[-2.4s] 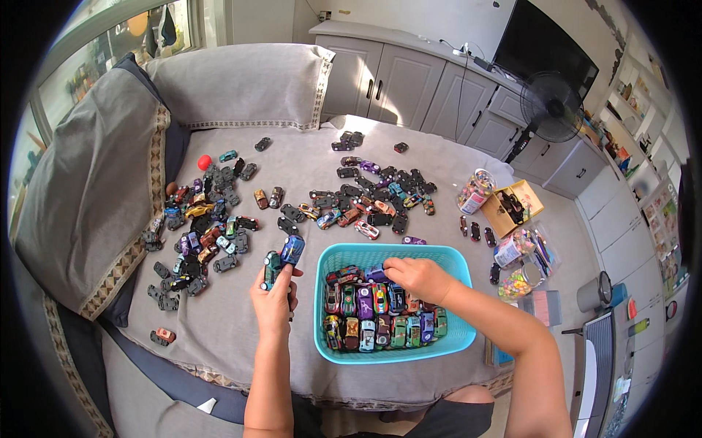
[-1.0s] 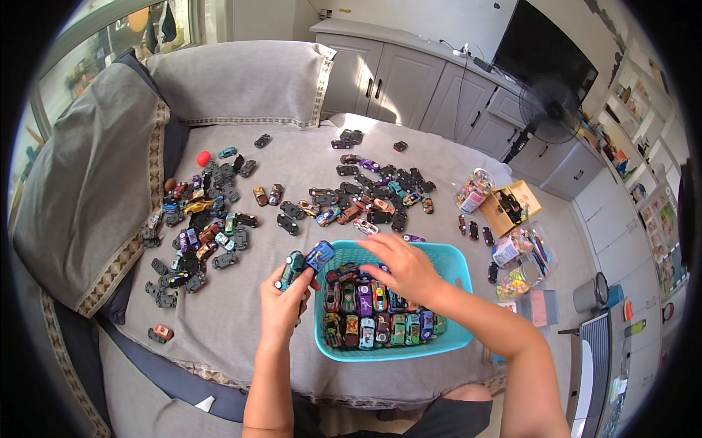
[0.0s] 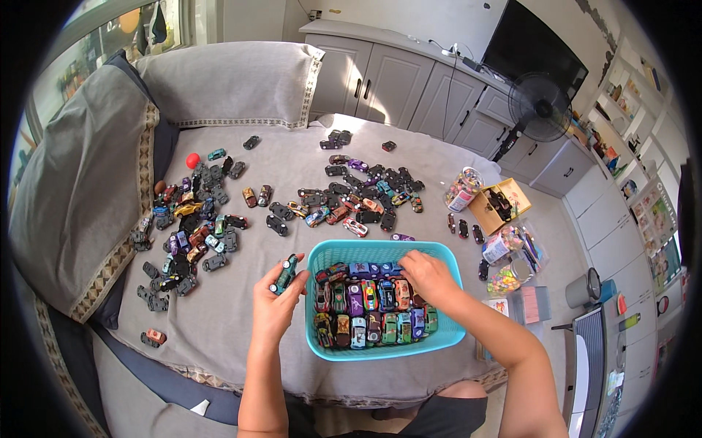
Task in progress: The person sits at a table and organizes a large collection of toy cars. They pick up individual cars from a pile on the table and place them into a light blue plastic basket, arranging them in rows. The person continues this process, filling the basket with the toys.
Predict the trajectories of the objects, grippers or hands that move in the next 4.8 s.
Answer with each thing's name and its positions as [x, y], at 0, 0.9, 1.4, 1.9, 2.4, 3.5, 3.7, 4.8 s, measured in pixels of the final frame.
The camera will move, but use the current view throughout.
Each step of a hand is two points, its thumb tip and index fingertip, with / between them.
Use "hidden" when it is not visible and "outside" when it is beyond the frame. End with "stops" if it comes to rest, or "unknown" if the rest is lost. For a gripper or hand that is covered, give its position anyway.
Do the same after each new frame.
teal toy car: [284, 275] [343, 266] [420, 267] stops
black toy car with colorful stripes: hidden [301, 303] [299, 300] [298, 300] [297, 299] [306, 281] [330, 277] [338, 293]
left hand: [309, 275]/[304, 258] [329, 301]/[324, 301] [332, 296]/[326, 293] [329, 293]/[322, 291] [326, 291]/[321, 290] [292, 273]/[292, 253] [319, 278]/[316, 262] [290, 267]/[291, 262]
right hand: [404, 274]/[404, 265] [371, 271]/[358, 253] [433, 272]/[433, 265] [432, 271]/[429, 270] [428, 274]/[424, 269] [320, 309]/[317, 285] [338, 293]/[336, 279] [353, 278]/[360, 262]

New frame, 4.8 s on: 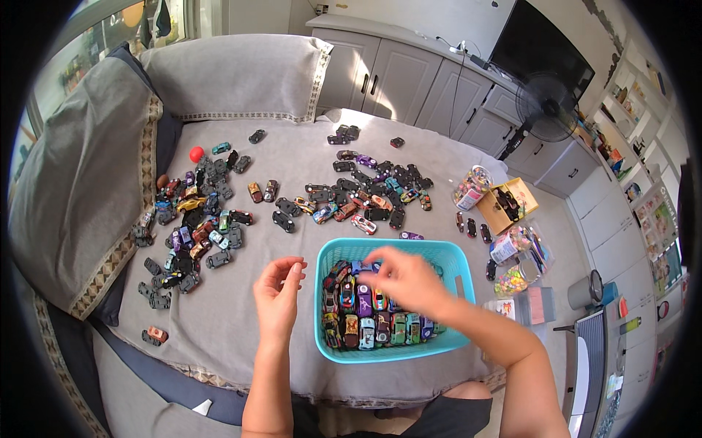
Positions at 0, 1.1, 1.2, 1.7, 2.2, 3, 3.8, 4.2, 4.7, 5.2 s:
dark red toy car: hidden [358, 207] [356, 203] [381, 213] hidden hidden [345, 288] [389, 269] [382, 294] [381, 290]
dark olive toy car: hidden hidden hidden hidden hidden [305, 300] [309, 289] [311, 284] stops
bronze toy car: hidden hidden hidden [267, 240] [298, 272] [276, 265] [313, 273] [307, 268] [308, 268] [314, 269]
left hand: [299, 265]/[301, 260] [286, 232]/[293, 197] [287, 235]/[295, 201] [291, 237]/[285, 233] [325, 272]/[310, 260] [300, 260]/[288, 249] [345, 272]/[326, 260] [341, 269]/[324, 259] [340, 270]/[323, 257] [348, 272]/[329, 257]
right hand: [365, 278]/[371, 260] [359, 223]/[356, 205] [358, 217]/[359, 202] [390, 228]/[384, 213] [359, 292]/[352, 274] [365, 306]/[372, 278] [352, 313]/[353, 275] [398, 273]/[393, 257] [383, 299]/[382, 275] [385, 305]/[381, 276]

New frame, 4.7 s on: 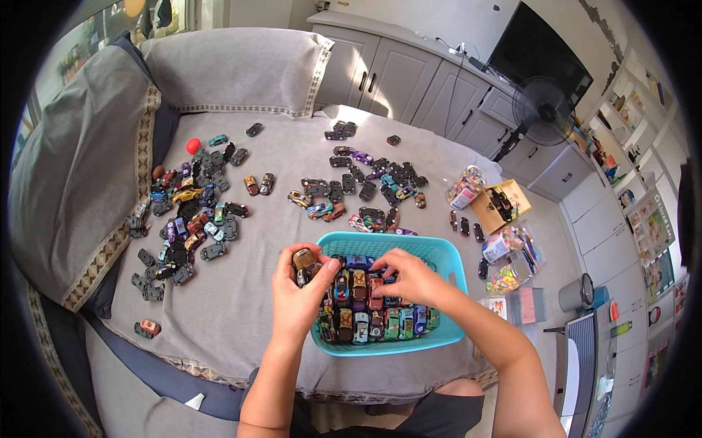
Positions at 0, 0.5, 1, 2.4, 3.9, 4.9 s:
dark olive toy car: [307, 277] [311, 278] hidden [390, 285] stops
bronze toy car: [304, 261] [310, 262] [326, 266] [334, 272] [405, 286] [402, 286]
left hand: [335, 263]/[319, 250] [344, 265]/[324, 250] [359, 271]/[334, 252] [326, 258]/[337, 246] [343, 265]/[343, 250] [242, 234]/[211, 223]
right hand: [376, 294]/[375, 270] [378, 300]/[374, 271] [345, 315]/[350, 281] [386, 293]/[390, 269] [404, 304]/[404, 270] [408, 210]/[408, 197]

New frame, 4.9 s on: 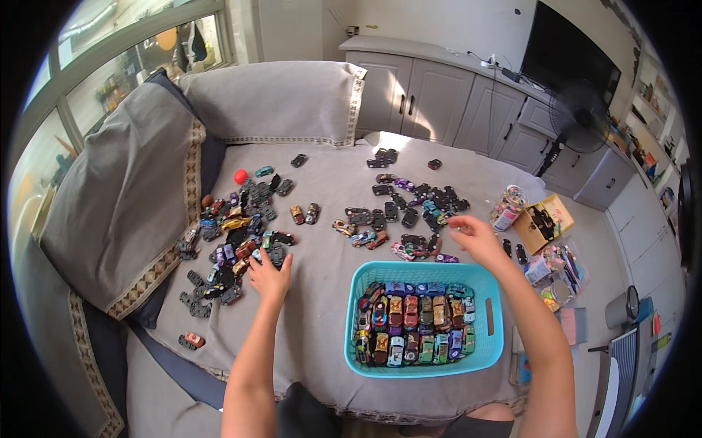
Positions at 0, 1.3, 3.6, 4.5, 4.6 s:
pink and green toy car: hidden [461, 246] [455, 310] stops
peach toy sports car: hidden [478, 246] [470, 314] stops
blue toy car with black roof: hidden [299, 271] [318, 277] [328, 279] [328, 279]
pale blue toy car: hidden [320, 258] [339, 266] [348, 268] [349, 268]
left hand: [289, 259]/[260, 248] [314, 271]/[309, 254] [334, 280]/[327, 264] [344, 284]/[336, 266] [345, 284]/[337, 266]
right hand: [448, 236]/[448, 222] [454, 261]/[462, 238] [477, 311]/[474, 291] [477, 325]/[471, 299] [477, 325]/[471, 299]

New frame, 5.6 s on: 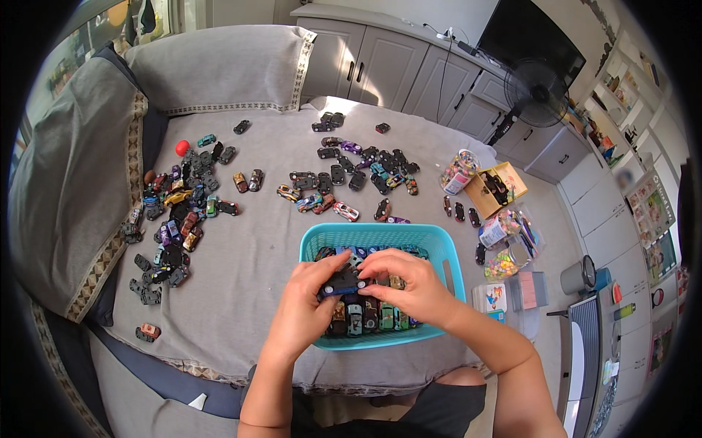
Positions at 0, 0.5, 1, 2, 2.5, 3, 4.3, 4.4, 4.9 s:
blue toy car with black roof: [342, 285] [353, 307] [343, 301] stops
pale blue toy car: [356, 263] [287, 240] [303, 246] [389, 297] [379, 300] stops
gold toy car: hidden [266, 269] [281, 272] hidden hidden hidden [408, 299] [409, 298] [414, 298]
left hand: [337, 293]/[348, 254] [292, 261]/[277, 228] [308, 266]/[298, 237] [339, 287]/[340, 249] [341, 288]/[342, 254] [350, 285]/[348, 254] [367, 293]/[363, 254] [368, 292]/[361, 258] [281, 228]/[278, 217]
right hand: [365, 292]/[364, 274] [362, 305]/[366, 304] [352, 311]/[361, 294] [395, 306]/[399, 290] [389, 310]/[389, 294] [390, 300]/[391, 281] [417, 306]/[422, 293] [417, 305]/[424, 295] [465, 254]/[464, 248]

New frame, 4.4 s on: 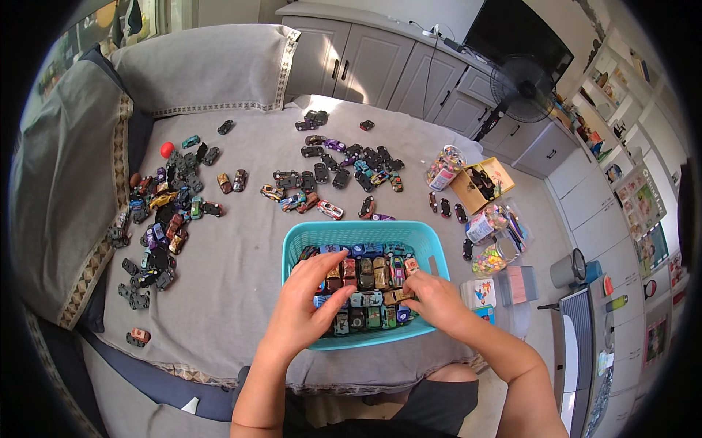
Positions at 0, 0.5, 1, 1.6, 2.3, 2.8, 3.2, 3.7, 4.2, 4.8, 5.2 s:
rust brown toy car: hidden hidden hidden [291, 190] [451, 278] [420, 258] [336, 267] hidden hidden [326, 279] [326, 279]
light blue and yellow toy car: [293, 201] [293, 201] [286, 199] [279, 196] [430, 279] [392, 262] [312, 269] hidden hidden [376, 280] [395, 283]
left hand: [352, 291]/[344, 256] [265, 228]/[262, 217] [299, 222]/[295, 177] [281, 204]/[277, 186] [429, 293]/[430, 266] [382, 271]/[387, 247] [306, 280]/[306, 256] [293, 276]/[303, 274] [282, 281]/[297, 273] [390, 296]/[381, 283] [413, 301]/[397, 284]
right hand: [405, 303]/[411, 292] [451, 250]/[450, 244] [441, 264]/[439, 260] [443, 262]/[443, 257] [433, 289]/[442, 264] [429, 280]/[438, 261] [429, 276]/[434, 261] [429, 276]/[433, 261] [428, 276]/[432, 262] [413, 298]/[417, 277] [408, 306]/[413, 284]

